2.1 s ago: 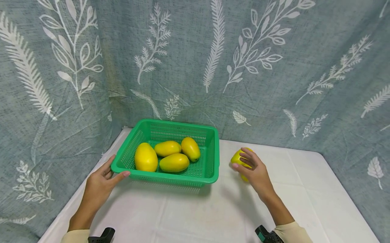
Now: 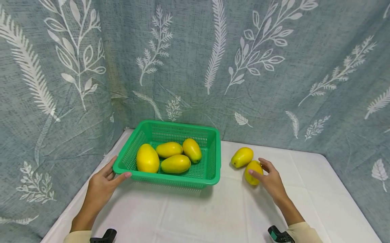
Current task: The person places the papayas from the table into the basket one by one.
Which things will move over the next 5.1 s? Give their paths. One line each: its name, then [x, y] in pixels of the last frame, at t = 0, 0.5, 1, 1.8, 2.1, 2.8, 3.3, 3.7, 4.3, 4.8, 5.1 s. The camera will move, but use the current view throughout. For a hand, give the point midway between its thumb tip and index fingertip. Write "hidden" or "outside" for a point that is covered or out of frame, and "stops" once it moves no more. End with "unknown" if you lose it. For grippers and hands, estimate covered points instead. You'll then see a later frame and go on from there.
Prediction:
yellow papaya: [254, 173] [252, 173] [254, 174] [255, 169] [253, 169] [240, 165] [228, 161] [219, 159] [190, 171] stops
right hand: [244, 162] [240, 166] [243, 166] [245, 160] [243, 159] [232, 156] [220, 154] [212, 153] [210, 152] [215, 153] [219, 153]

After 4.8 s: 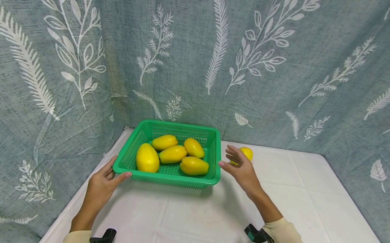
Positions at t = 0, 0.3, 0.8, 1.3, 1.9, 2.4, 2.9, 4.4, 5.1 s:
yellow papaya: [243, 155] [243, 155] [243, 155] [243, 155] [241, 158] [240, 159] [237, 159] [242, 162] [234, 157]
right hand: [215, 152] [219, 153] [227, 153] [235, 153] [237, 152] [235, 151] [228, 153] [234, 157] [226, 153]

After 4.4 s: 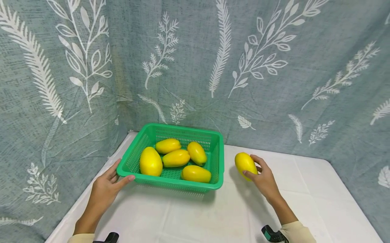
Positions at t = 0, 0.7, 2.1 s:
yellow papaya: [246, 166] [238, 161] [199, 165]
right hand: [238, 161] [229, 157] [199, 160]

